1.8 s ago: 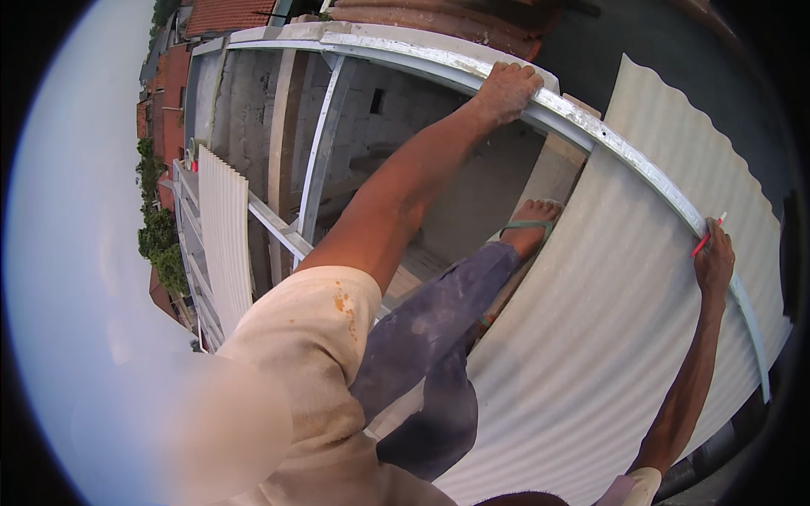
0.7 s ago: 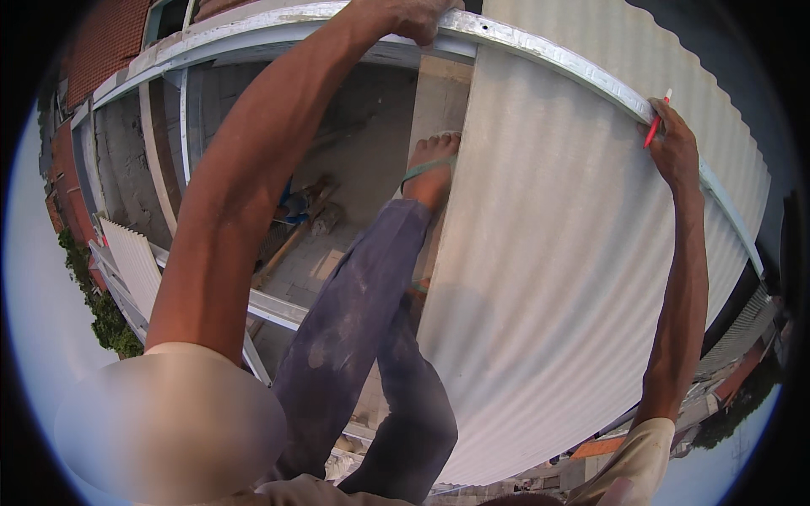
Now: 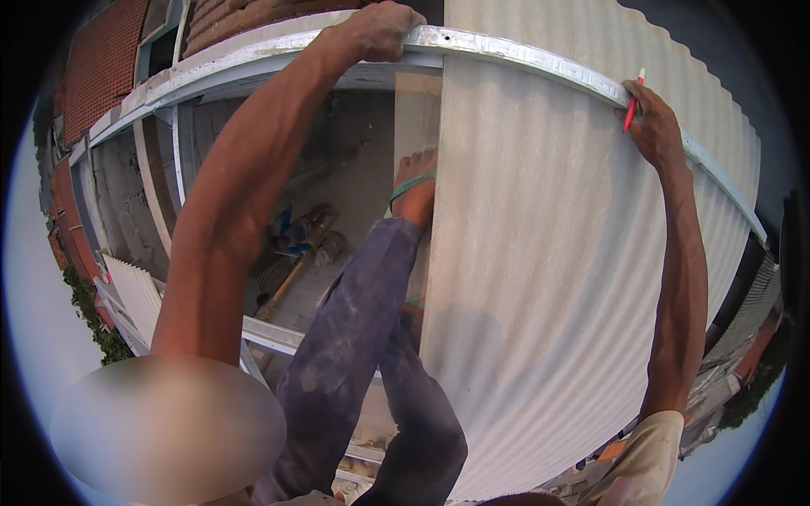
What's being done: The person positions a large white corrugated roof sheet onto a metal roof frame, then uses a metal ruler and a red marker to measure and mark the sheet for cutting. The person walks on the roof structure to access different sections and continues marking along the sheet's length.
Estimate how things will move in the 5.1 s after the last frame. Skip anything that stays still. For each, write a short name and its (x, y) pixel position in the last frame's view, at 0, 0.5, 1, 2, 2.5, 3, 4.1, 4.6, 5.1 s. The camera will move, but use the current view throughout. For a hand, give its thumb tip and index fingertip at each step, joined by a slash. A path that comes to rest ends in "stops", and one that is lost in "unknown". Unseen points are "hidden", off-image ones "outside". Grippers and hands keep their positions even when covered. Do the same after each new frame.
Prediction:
long silver metal bar: (485, 46) (484, 48) (478, 50) (632, 107) (618, 108) (614, 107) (585, 100) (548, 79) (574, 90)
red marker pen: (633, 101) (633, 104) (632, 109) (662, 124) (728, 224) (722, 224) (590, 114) (347, 84) (643, 199)
left hand: (399, 48)/(414, 34) (398, 49)/(419, 36) (402, 52)/(420, 41) (620, 67)/(627, 58) (618, 74)/(630, 67) (605, 73)/(625, 64) (630, 99)/(623, 68) (639, 107)/(627, 72) (637, 113)/(629, 70)
right hand: (626, 111)/(626, 81) (626, 111)/(626, 84) (632, 113)/(627, 87) (659, 124)/(673, 109) (731, 216)/(728, 218) (727, 218)/(716, 212) (575, 104)/(575, 113) (359, 113)/(363, 112) (620, 213)/(625, 197)

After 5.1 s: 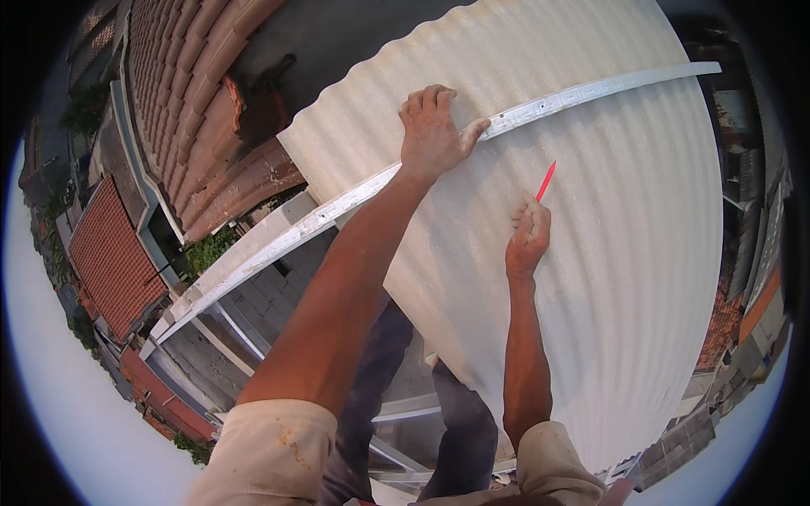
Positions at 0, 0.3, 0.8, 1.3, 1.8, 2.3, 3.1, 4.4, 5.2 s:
long silver metal bar: (424, 162) (475, 131) (574, 97) (570, 100) (569, 99) (566, 97) (533, 312) (504, 395) (566, 413)
red marker pen: (544, 185) (539, 189) (535, 188) (688, 114) (676, 91) (598, 244) (578, 354) (519, 458) (551, 431)
left hand: (485, 125)/(454, 92) (482, 118)/(458, 86) (565, 89)/(551, 57) (567, 95)/(552, 59) (562, 94)/(549, 58) (562, 92)/(546, 57) (543, 335)/(553, 309) (514, 326)/(563, 295) (522, 309)/(574, 282)
right hand: (529, 215)/(526, 197) (513, 212)/(520, 195) (521, 210)/(529, 203) (683, 114)/(683, 117) (668, 90)/(665, 91) (591, 279)/(583, 255) (571, 368)/(596, 374) (507, 459)/(519, 464) (541, 427)/(540, 435)

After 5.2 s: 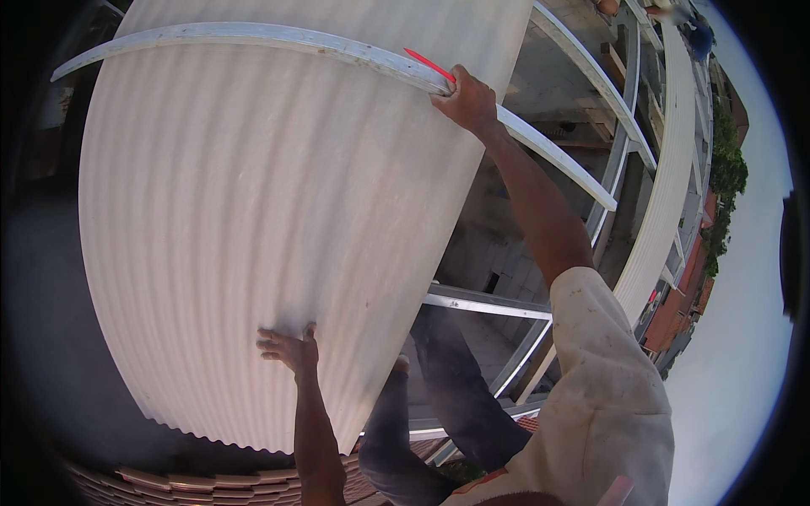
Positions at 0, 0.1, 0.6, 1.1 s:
long silver metal bar: (386, 61) (396, 48) (513, 97) (513, 97)
red marker pen: (432, 66) (437, 54) (493, 156) (444, 282)
right hand: (436, 97)/(452, 82) (439, 83)/(456, 68) (468, 195)/(488, 171) (436, 304)/(452, 296)

